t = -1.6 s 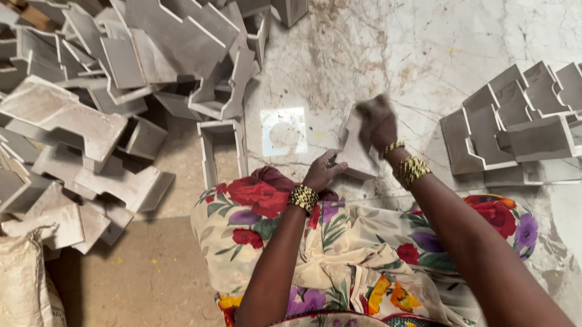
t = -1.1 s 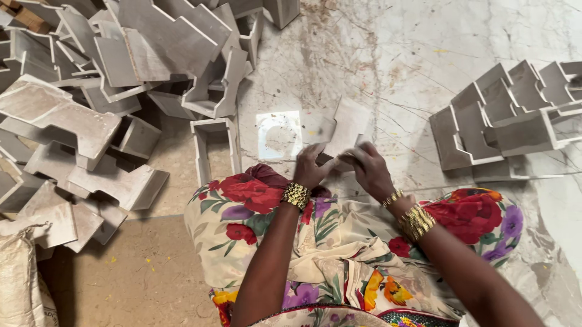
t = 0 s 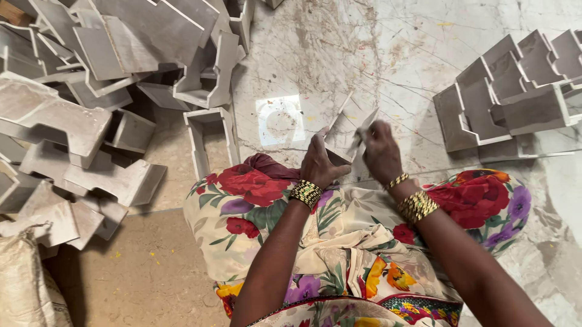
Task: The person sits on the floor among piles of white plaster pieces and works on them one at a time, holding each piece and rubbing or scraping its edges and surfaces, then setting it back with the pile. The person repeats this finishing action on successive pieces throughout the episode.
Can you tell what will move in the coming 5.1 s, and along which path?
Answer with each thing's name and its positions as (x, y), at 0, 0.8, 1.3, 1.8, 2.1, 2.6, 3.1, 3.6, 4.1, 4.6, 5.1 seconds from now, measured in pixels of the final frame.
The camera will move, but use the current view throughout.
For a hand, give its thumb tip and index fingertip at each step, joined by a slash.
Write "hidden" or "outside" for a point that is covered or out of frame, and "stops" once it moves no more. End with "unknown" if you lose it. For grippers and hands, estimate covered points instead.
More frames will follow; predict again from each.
white plaster U-shaped piece: (349, 134) (349, 128) (341, 132) (348, 128) (350, 127) (434, 88) (443, 80) stops
white plaster U-shaped piece: (212, 142) (212, 142) (212, 142) (212, 142) (212, 142) (212, 142) (215, 132) (312, 118) (334, 127) (334, 125) (326, 128)
small dark sanding pad: (363, 135) (370, 84) (340, 113) (357, 147) (354, 142) (348, 133) (342, 125) (347, 135) (343, 135) (322, 159) (320, 165)
left hand: (350, 168)/(325, 127) (349, 166)/(324, 122) (349, 164)/(320, 123) (347, 162)/(321, 123) (345, 163)/(321, 120) (330, 148)/(314, 120) (218, 138)/(195, 141) (315, 126)/(304, 110) (316, 126)/(320, 131) (290, 125)/(310, 124) (296, 124)/(318, 129)
right hand: (366, 143)/(356, 132) (368, 84)/(360, 81) (341, 118)/(331, 113) (364, 157)/(353, 159) (364, 161)/(354, 160) (429, 109)/(430, 101) (344, 130)/(336, 131) (347, 137)/(339, 135) (343, 139)/(338, 133) (322, 159)/(319, 151) (318, 169)/(316, 159)

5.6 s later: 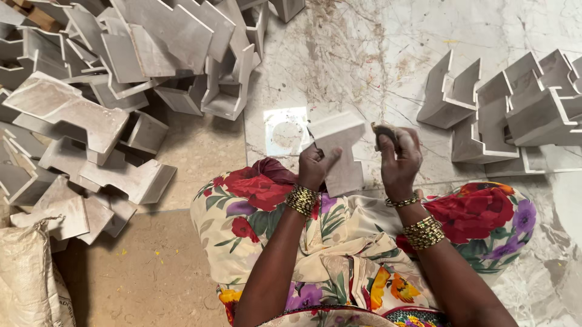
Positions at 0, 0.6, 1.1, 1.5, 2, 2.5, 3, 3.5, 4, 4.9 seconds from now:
white plaster U-shaped piece: (339, 150) (332, 133) (329, 133) (333, 128) (340, 134) (322, 128) (348, 139) (354, 140) (358, 142) (327, 127)
small dark sanding pad: (385, 136) (361, 114) (341, 118) (343, 134) (395, 147) (354, 136) (352, 111) (363, 104) (341, 128) (364, 150)
left hand: (340, 151)/(334, 156) (347, 154)/(325, 132) (349, 157)/(330, 134) (345, 151)/(325, 131) (346, 162)/(352, 148) (343, 159)/(325, 142) (351, 167)/(340, 144) (354, 173)/(337, 143) (357, 168)/(340, 143) (336, 160)/(335, 141)
right hand: (384, 136)/(385, 130) (355, 123)/(352, 116) (338, 117)/(338, 109) (349, 132)/(345, 121) (394, 145)/(401, 131) (354, 144)/(354, 130) (351, 114)/(354, 107) (360, 110)/(355, 108) (348, 124)/(343, 122) (360, 155)/(356, 150)

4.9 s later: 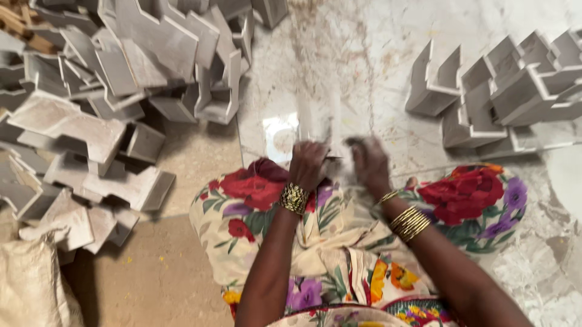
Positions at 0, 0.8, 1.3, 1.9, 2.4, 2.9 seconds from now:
white plaster U-shaped piece: (320, 125) (326, 140) (329, 139) (360, 146) stops
small dark sanding pad: (356, 144) (341, 102) (346, 120) (378, 107) (355, 124) (336, 141)
left hand: (331, 156)/(329, 138) (344, 171)/(343, 156) (343, 169)/(344, 155) (357, 172)/(327, 129) (354, 173)/(336, 133) (346, 169)/(334, 142)
right hand: (353, 149)/(349, 145) (344, 104)/(336, 103) (351, 123)/(343, 122) (375, 105)/(369, 105) (359, 122)/(351, 118) (337, 155)/(333, 144)

